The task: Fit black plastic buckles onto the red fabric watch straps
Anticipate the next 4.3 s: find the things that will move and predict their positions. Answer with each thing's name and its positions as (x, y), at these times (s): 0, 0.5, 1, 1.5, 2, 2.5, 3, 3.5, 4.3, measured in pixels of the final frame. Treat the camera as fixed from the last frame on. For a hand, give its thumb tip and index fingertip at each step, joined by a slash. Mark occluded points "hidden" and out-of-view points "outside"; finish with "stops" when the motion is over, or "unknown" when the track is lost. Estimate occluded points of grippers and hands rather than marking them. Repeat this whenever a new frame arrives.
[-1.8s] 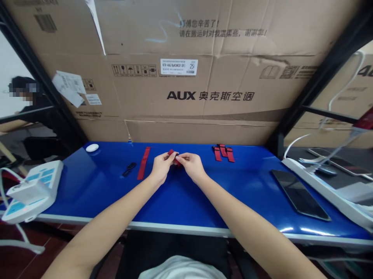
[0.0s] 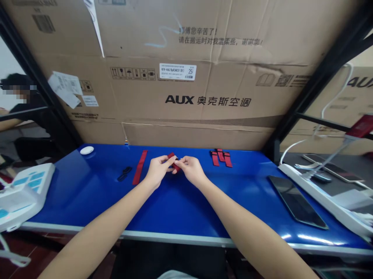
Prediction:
red fabric watch strap: (174, 161) (175, 165) (173, 162) (169, 162) (172, 162) (173, 165) (180, 170) (178, 164) (178, 164)
left hand: (177, 157)/(177, 158) (176, 158)/(177, 160) (173, 155)/(171, 164) (166, 153)/(164, 162) (169, 155)/(168, 160) (169, 161)/(168, 164) (180, 180)/(184, 173) (182, 178)/(180, 163) (176, 174)/(171, 162)
right hand: (174, 160)/(177, 165) (174, 161)/(178, 167) (171, 165)/(175, 158) (170, 167)/(171, 159) (170, 166)/(171, 158) (177, 170)/(174, 164) (191, 171)/(188, 163) (182, 176)/(185, 161) unknown

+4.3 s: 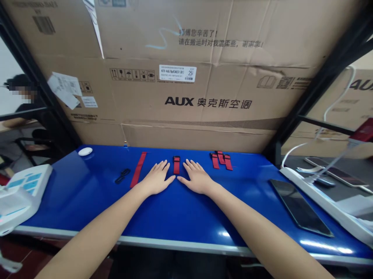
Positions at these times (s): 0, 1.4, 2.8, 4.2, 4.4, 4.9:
red fabric watch strap: (177, 166) (193, 161) (211, 158) stops
red fabric watch strap: (139, 168) (150, 164) (196, 180) (191, 175) (193, 175) (198, 174)
black plastic buckle: (125, 172) (125, 172) (154, 167) (174, 172) hidden hidden
black plastic buckle: (119, 180) (119, 180) (119, 180) (119, 180) (119, 180) (127, 178)
left hand: (175, 176)/(171, 164) (162, 170)/(153, 163) (160, 172)/(160, 170) (179, 177)/(175, 166) (175, 174)/(173, 168) (136, 184)/(133, 178)

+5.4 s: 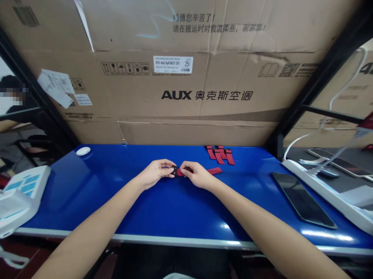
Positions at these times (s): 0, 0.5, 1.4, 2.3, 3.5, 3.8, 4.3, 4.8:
red fabric watch strap: (198, 172) (194, 170) (182, 173) (185, 169) (177, 164) stops
left hand: (177, 170)/(175, 167) (178, 171)/(176, 166) (179, 175)/(181, 170) (181, 173)/(181, 168) (180, 162)/(179, 161) stops
right hand: (182, 171)/(182, 174) (182, 168)/(182, 170) (186, 172)/(188, 175) (190, 171)/(189, 164) (179, 169)/(180, 175) stops

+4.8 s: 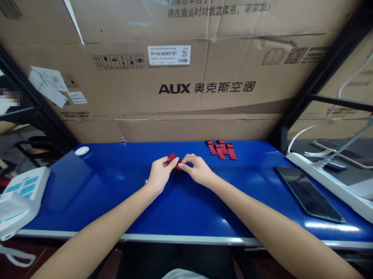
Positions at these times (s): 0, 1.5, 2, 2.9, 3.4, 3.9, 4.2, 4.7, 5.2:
red fabric watch strap: (175, 160) (173, 165) (175, 158) (175, 159) (175, 159) (175, 159) (179, 165) (178, 172) (177, 173)
left hand: (180, 159)/(179, 158) (167, 164)/(170, 164) (179, 167)/(181, 163) (173, 171)/(168, 157) (173, 170)/(168, 157) (173, 171)/(172, 159) (178, 173)/(177, 171) (183, 178)/(183, 170) (184, 177)/(184, 171)
right hand: (179, 164)/(180, 169) (186, 165)/(183, 150) (181, 173)/(183, 157) unknown

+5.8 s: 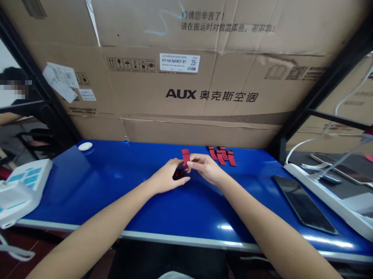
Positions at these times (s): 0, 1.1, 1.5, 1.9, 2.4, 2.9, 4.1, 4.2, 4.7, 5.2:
red fabric watch strap: (213, 153) (211, 152) (194, 163) (188, 165) (179, 172) (182, 174) (176, 171) (173, 170) (188, 157) (178, 176)
red fabric watch strap: (186, 160) (153, 169) (151, 171) (147, 167) (142, 162) stops
left hand: (188, 178)/(187, 170) (149, 160)/(147, 162) (153, 162)/(151, 155) (161, 163)/(160, 152) (187, 180)/(185, 171) (185, 181)/(183, 173) (181, 183)/(178, 174) (183, 182)/(180, 174) (181, 165)/(177, 173) (179, 161)/(180, 173)
right hand: (189, 164)/(189, 165) (202, 163)/(203, 158) (198, 163)/(193, 156) (195, 165)/(192, 161) (184, 174)/(187, 171) (186, 173)/(189, 173) (183, 174)/(186, 177) (181, 172)/(183, 176) (202, 142)/(200, 146) (190, 149)/(188, 153)

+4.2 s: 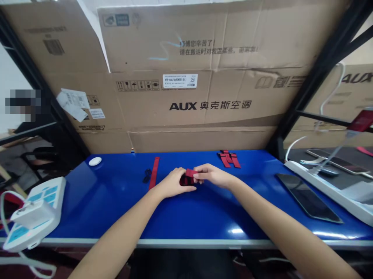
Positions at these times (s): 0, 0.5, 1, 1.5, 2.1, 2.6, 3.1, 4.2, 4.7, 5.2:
red fabric watch strap: (189, 177) (204, 164) (198, 181) (158, 184) (160, 172) (160, 172) (160, 172) (160, 172) (160, 172) hidden
red fabric watch strap: hidden hidden hidden (221, 156) (197, 175) (189, 180) (192, 177) (206, 166) (180, 180) (169, 164)
left hand: (195, 187)/(191, 180) (193, 172)/(190, 180) (191, 168)/(192, 179) (164, 166)/(160, 168) (183, 173)/(182, 167) (193, 185)/(190, 179) (196, 183)/(192, 178) (195, 189)/(194, 197) (179, 173)/(177, 177) (169, 169)/(166, 164)
right hand: (193, 178)/(195, 182) (210, 149)/(207, 153) (200, 156)/(197, 160) (208, 165)/(211, 160) (205, 173)/(198, 167) (189, 179)/(192, 177) (192, 177)/(196, 179) (210, 150)/(212, 153) (193, 165)/(192, 164) (208, 165)/(211, 164)

